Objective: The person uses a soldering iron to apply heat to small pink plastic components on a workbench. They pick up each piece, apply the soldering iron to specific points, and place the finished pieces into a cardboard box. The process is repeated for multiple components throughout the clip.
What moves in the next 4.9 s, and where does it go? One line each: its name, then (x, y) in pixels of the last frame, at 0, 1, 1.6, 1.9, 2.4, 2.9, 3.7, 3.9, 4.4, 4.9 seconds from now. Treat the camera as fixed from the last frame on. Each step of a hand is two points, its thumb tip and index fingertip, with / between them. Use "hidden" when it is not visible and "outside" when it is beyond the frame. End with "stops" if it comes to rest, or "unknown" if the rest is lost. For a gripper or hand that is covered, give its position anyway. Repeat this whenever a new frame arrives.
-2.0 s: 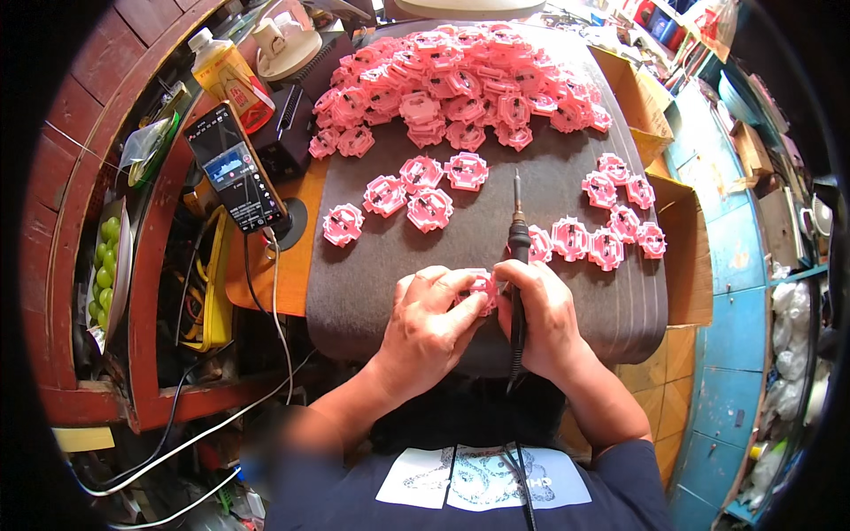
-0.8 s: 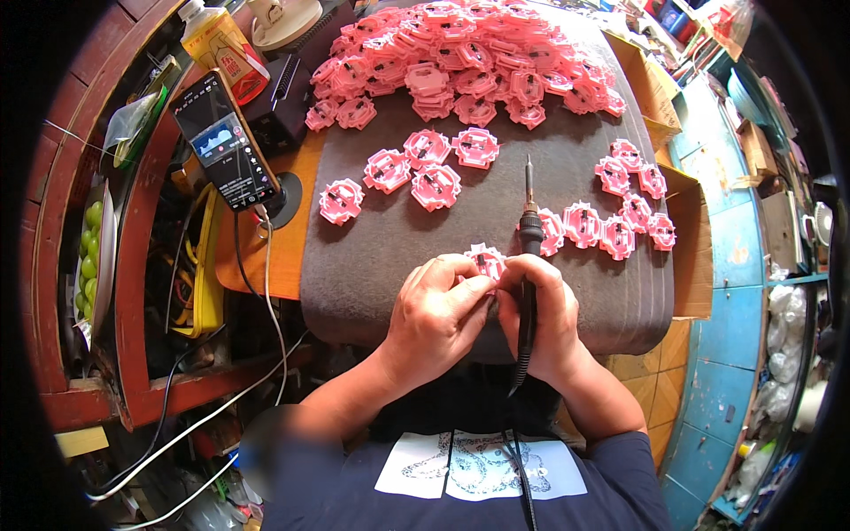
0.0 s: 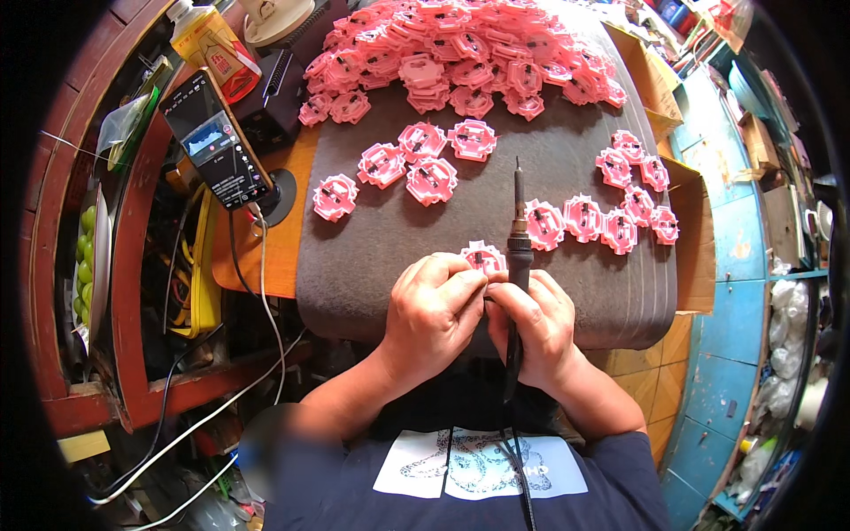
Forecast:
soldering iron: (519, 255) (545, 348) (546, 349) (549, 349) (545, 346) (572, 318) (494, 99) (507, 103) (616, 245) (618, 290)
pink plastic component: (482, 263) (483, 267) (484, 266) (483, 266) (483, 266) (483, 267) (483, 267) (482, 268) (483, 267) (527, 235)
pink plastic component: (471, 139) (471, 139) (471, 139) (471, 139) (471, 139) (471, 139) (466, 139) (478, 151) (564, 271) (566, 305)
left hand: (479, 292)/(485, 276) (476, 293)/(481, 278) (476, 291)/(481, 277) (476, 292)/(480, 278) (475, 291)/(481, 278) (475, 291)/(480, 280) (479, 292)/(482, 279) (477, 289)/(482, 277) (479, 290)/(482, 277) (519, 256)/(523, 244)
right hand: (492, 314)/(492, 285) (542, 374)/(547, 356) (545, 371)/(549, 355) (549, 374)/(554, 357) (546, 369)/(549, 353) (560, 358)/(579, 327) (495, 146)/(485, 121) (512, 153)/(491, 120) (579, 288)/(586, 267) (572, 324)/(588, 309)

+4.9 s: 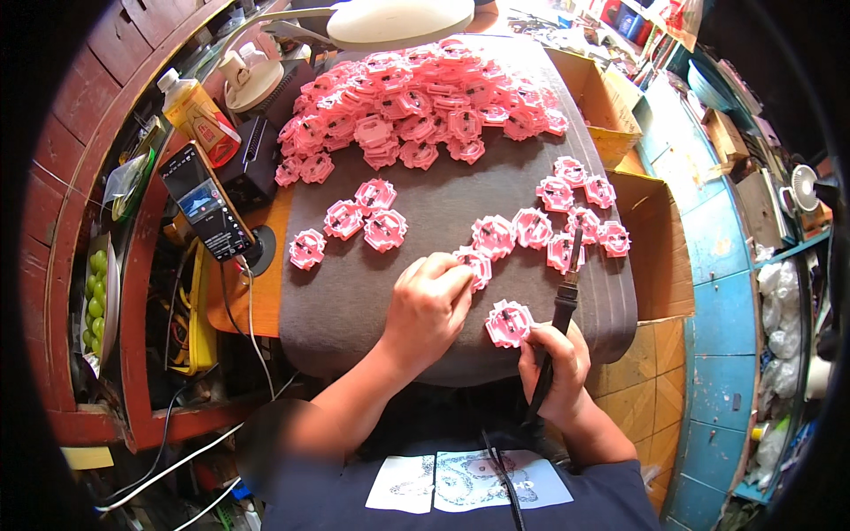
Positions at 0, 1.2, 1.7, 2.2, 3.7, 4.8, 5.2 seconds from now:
soldering iron: (564, 305) (519, 310) (506, 305) (532, 368) (516, 381) (544, 324) (518, 289)
pink plastic component: (471, 267) (502, 239) stops
pink plastic component: (509, 324) (462, 308) stops
left hand: (470, 287)/(472, 276) (463, 327)/(467, 315) stops
right hand: (527, 343)/(532, 326) (476, 343)/(480, 335) (469, 351)/(471, 325) (513, 399)/(530, 376) (512, 406)/(517, 388) (516, 360)/(520, 340) (478, 340)/(491, 300)

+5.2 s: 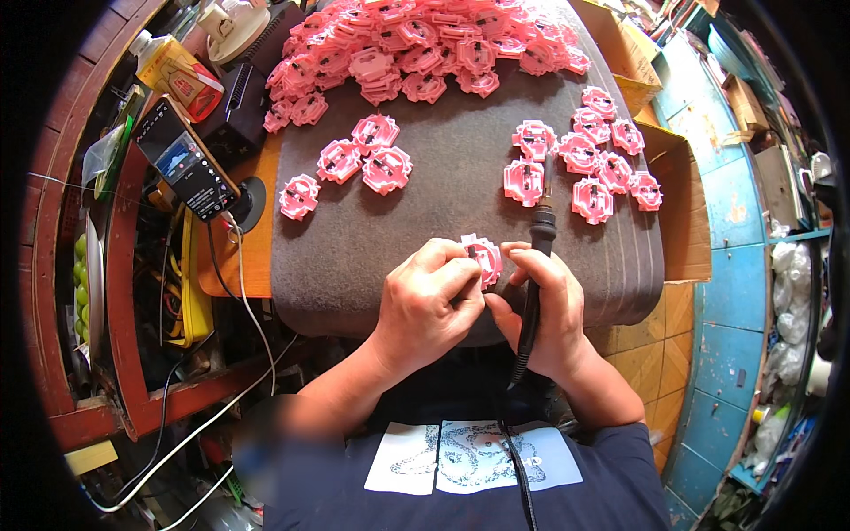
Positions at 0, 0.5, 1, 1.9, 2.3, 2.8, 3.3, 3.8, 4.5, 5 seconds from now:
soldering iron: (542, 239) (537, 235) (536, 235) (581, 202) (496, 243) (501, 224) (500, 217) (493, 240) (518, 315) (513, 333)
pink plastic component: (482, 260) (482, 260) (481, 260) (505, 213) stops
pink plastic component: (386, 170) (386, 170) (386, 170) (401, 181) (445, 254) (450, 250) stops
left hand: (476, 282)/(479, 270) (480, 281)/(480, 272) (477, 281)/(479, 270) (406, 213)/(403, 200) (441, 295)/(452, 269) (452, 288)/(464, 261) (455, 271)/(461, 257) (454, 270)/(456, 255) (447, 270)/(450, 261) (448, 273)/(450, 263)
right hand: (495, 296)/(512, 251) (489, 290)/(510, 246) (487, 289)/(511, 244) (523, 245)/(548, 204) (467, 298)/(460, 269) (474, 280)/(474, 244) (477, 269)/(472, 236) (466, 296)/(459, 267) (509, 355)/(520, 315) (513, 360)/(516, 337)

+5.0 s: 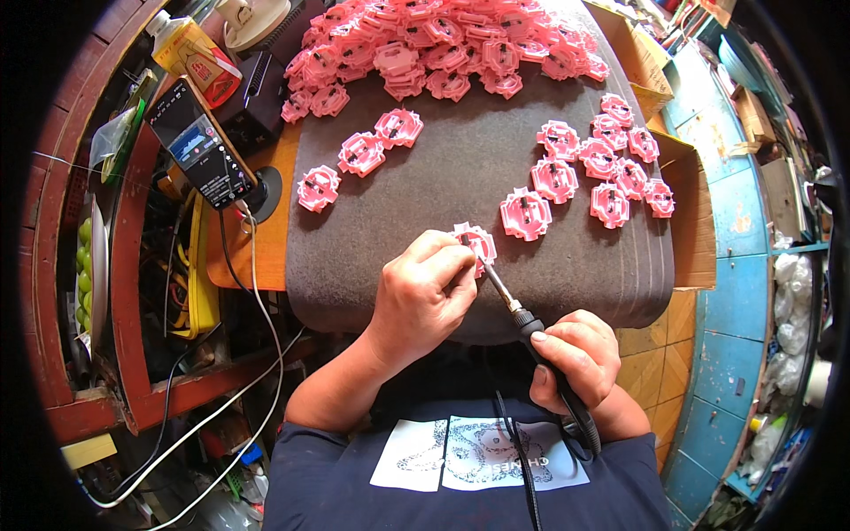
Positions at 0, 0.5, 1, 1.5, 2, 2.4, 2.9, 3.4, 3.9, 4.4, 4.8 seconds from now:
soldering iron: (533, 332) (534, 332) (534, 333) (558, 284) (525, 220) (520, 219) (522, 214) (519, 216) (516, 214) (581, 174) (516, 204)
pink plastic component: (473, 248) (473, 248) (473, 249) (473, 248) (474, 250) (475, 249) (474, 248) (474, 248) (470, 246) (533, 192) (533, 192)
pink plastic component: (398, 127) (398, 127) (398, 127) (398, 127) (398, 127) (398, 127) (398, 127) (398, 127) (403, 125) (452, 227) (464, 251)
left hand: (467, 271)/(470, 261) (466, 269)/(470, 262) (466, 269)/(470, 262) (467, 269)/(469, 261) (469, 269)/(472, 260) (469, 270)/(473, 260) (473, 273)/(473, 261) (470, 269)/(473, 259) (416, 148)/(398, 122) (448, 257)/(459, 220) (456, 278)/(467, 244)
right hand: (531, 359)/(535, 336) (531, 358)/(535, 336) (534, 363)/(538, 336) (535, 326)/(552, 300) (484, 285)/(499, 233) (485, 280)/(493, 227) (482, 279)/(495, 227) (484, 278)/(495, 225) (481, 270)/(491, 225) (543, 220)/(556, 174) (494, 263)/(493, 225)

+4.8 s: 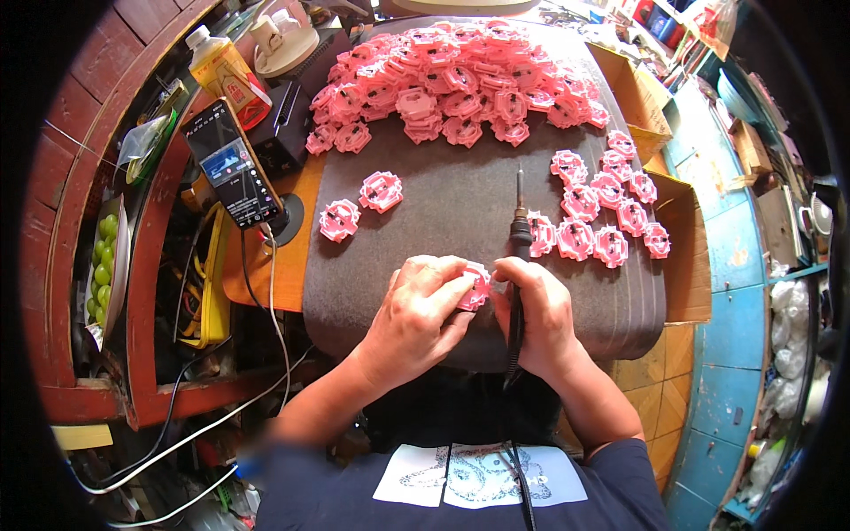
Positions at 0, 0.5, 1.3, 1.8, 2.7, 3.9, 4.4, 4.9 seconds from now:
soldering iron: (519, 244) (518, 263) (525, 283) (539, 297) (534, 361) (552, 326) (520, 254) (516, 254)
left hand: (462, 310)/(474, 279) (477, 320)/(487, 295) (478, 305)/(484, 290) (475, 306)/(478, 296) stops
right hand: (498, 297)/(498, 263) (492, 316)/(494, 279) (487, 332)/(492, 307) (505, 359)/(523, 312) (533, 391)/(535, 367) (538, 361)/(550, 338) (491, 317)/(496, 267) (489, 318)/(494, 267)

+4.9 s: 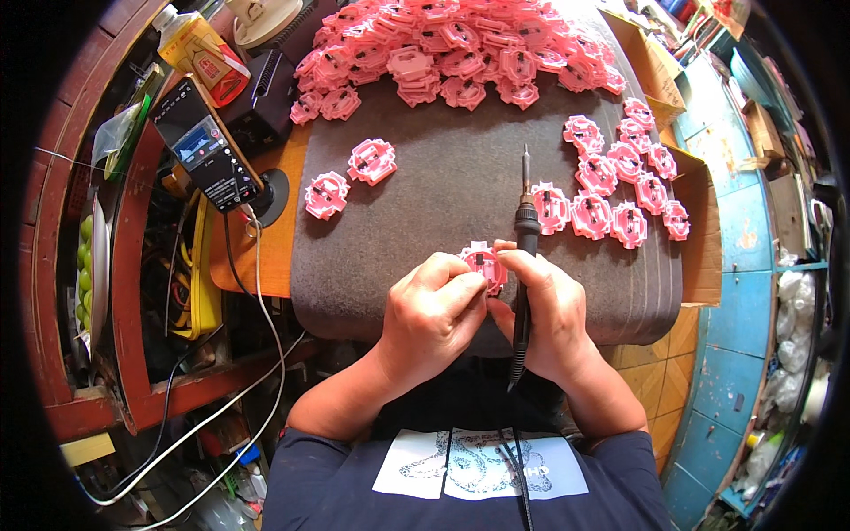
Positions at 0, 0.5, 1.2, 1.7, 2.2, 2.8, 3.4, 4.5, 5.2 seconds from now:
soldering iron: (526, 232) (529, 234) (528, 234) (526, 227) (555, 255) (516, 259) (525, 250) (549, 320) (533, 362)
pink plastic component: (483, 267) (482, 266) (482, 267) (480, 264) (522, 232) stops
pink plastic component: (372, 161) (372, 161) (372, 161) (376, 158) (445, 274) (466, 281) (472, 274) stops
left hand: (482, 295)/(485, 282) (478, 290)/(483, 279) (477, 291)/(483, 278) (391, 171)/(378, 149) (449, 301)/(458, 271) (459, 303)/(478, 282) (474, 300)/(481, 285) (466, 299)/(470, 287) (463, 302)/(471, 289)
right hand: (494, 302)/(501, 247) (493, 300)/(503, 247) (491, 300)/(503, 248) (493, 288)/(502, 241) (500, 307)/(521, 283) (489, 315)/(484, 284) (495, 298)/(502, 276) (521, 409)/(554, 333) (528, 388)/(538, 372)

